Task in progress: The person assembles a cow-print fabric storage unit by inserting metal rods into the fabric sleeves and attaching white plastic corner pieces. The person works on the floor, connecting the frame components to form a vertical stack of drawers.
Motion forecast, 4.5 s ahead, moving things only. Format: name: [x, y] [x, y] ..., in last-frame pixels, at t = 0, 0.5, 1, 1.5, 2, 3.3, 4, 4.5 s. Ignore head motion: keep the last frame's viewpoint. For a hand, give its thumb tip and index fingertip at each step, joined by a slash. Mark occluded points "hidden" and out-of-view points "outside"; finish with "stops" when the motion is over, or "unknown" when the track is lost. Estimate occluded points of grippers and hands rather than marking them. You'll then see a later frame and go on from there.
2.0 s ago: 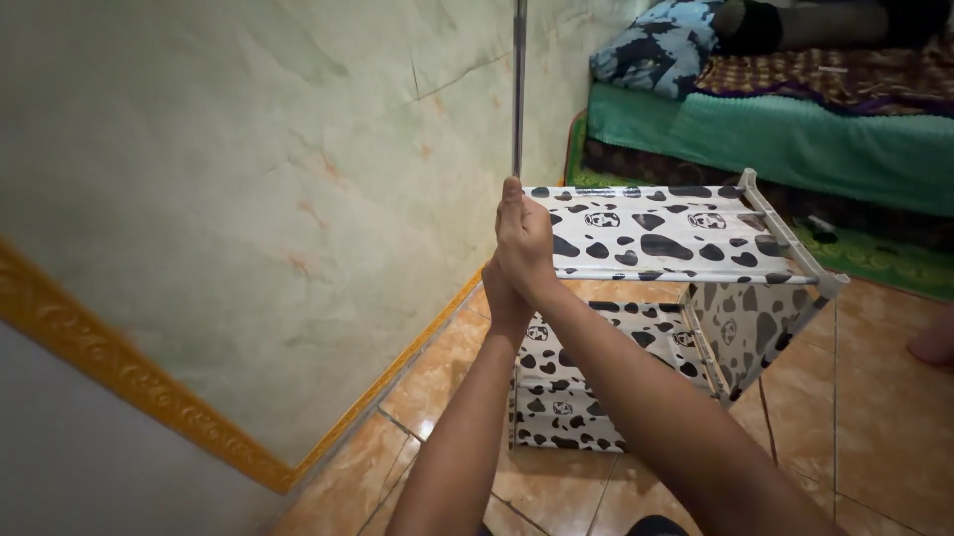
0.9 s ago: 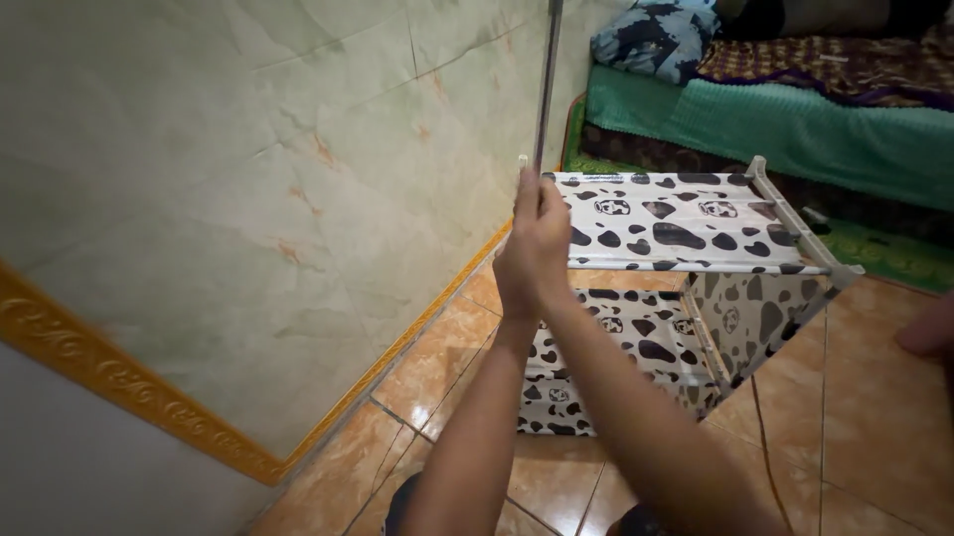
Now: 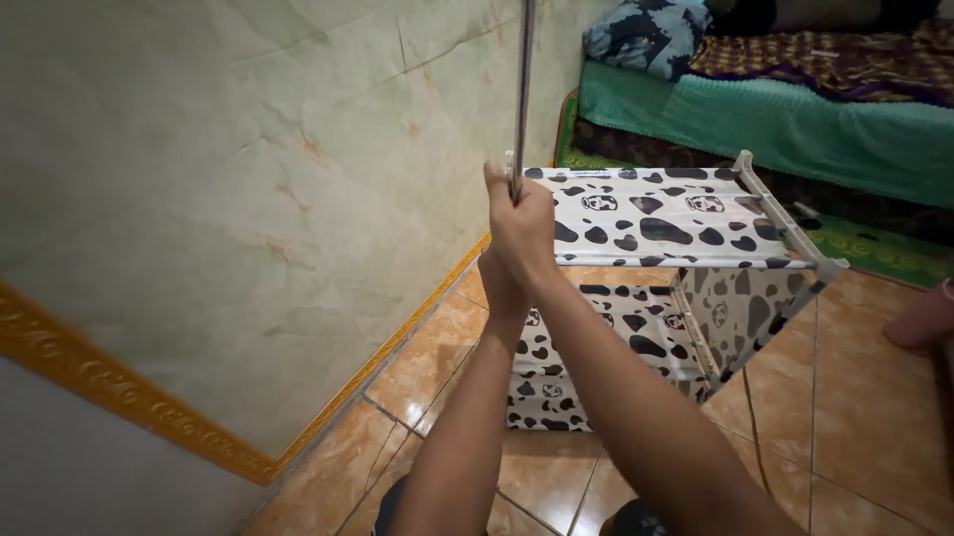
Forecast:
silver metal rod: [523, 92] [547, 64] [476, 120] [169, 326] outside outside hidden hidden
cow-print fabric storage rack: [653, 283] [648, 288] [605, 291] stops
left hand: [535, 242]/[523, 232] [519, 233]/[522, 249] [456, 219]/[481, 212] [233, 339]/[237, 331] outside outside outside [376, 319]/[375, 323]
right hand: [491, 167]/[505, 214] [515, 95]/[516, 146] [498, 180]/[479, 176] [325, 347]/[318, 344] [143, 527]/[136, 514] outside [165, 513]/[157, 502] [384, 300]/[376, 283]

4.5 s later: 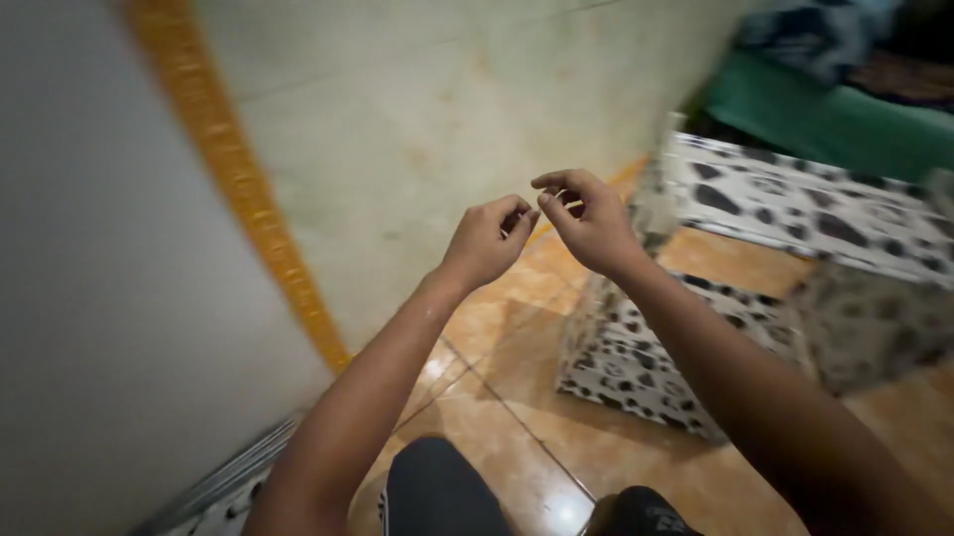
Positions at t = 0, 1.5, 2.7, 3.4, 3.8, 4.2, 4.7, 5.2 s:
cow-print fabric storage rack: [753, 290] [776, 275] [740, 272] [745, 261] [788, 259] [807, 259] [839, 261] [792, 270]
left hand: [534, 213]/[525, 219] [640, 185]/[625, 165] [581, 180]/[565, 174] [875, 321]/[872, 301] [878, 332]/[883, 311] [905, 322]/[878, 319] [888, 325]/[886, 294] [779, 282]/[804, 259]
right hand: [545, 200]/[539, 185] [942, 311]/outside [883, 330]/[865, 323] [816, 337]/[809, 312] [809, 337]/[802, 318] [813, 333]/[815, 307] [887, 326]/[888, 304] [874, 271]/[856, 262]

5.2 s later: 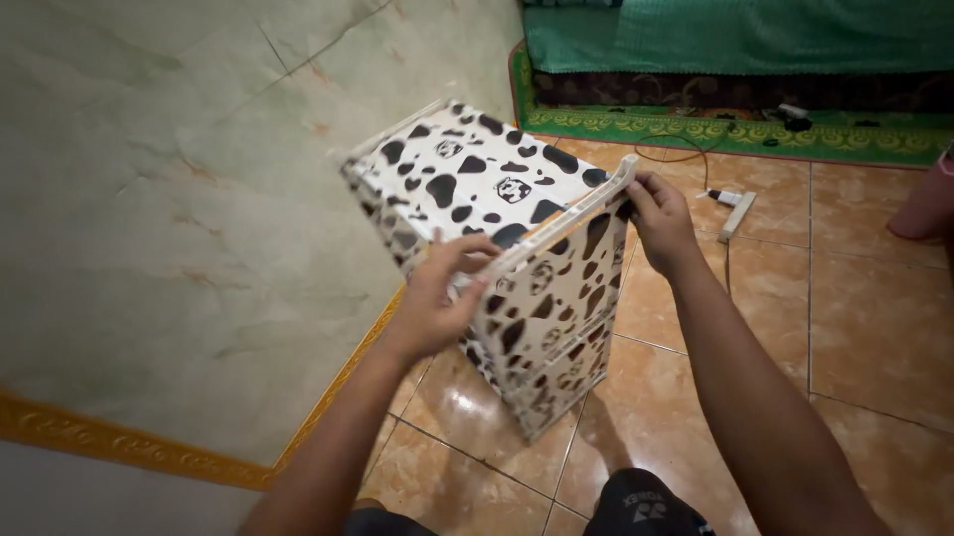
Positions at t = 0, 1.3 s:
left hand: [484, 278]/[491, 248] [585, 247]/[566, 251]
right hand: [630, 186]/[616, 183] [567, 271]/[542, 276]

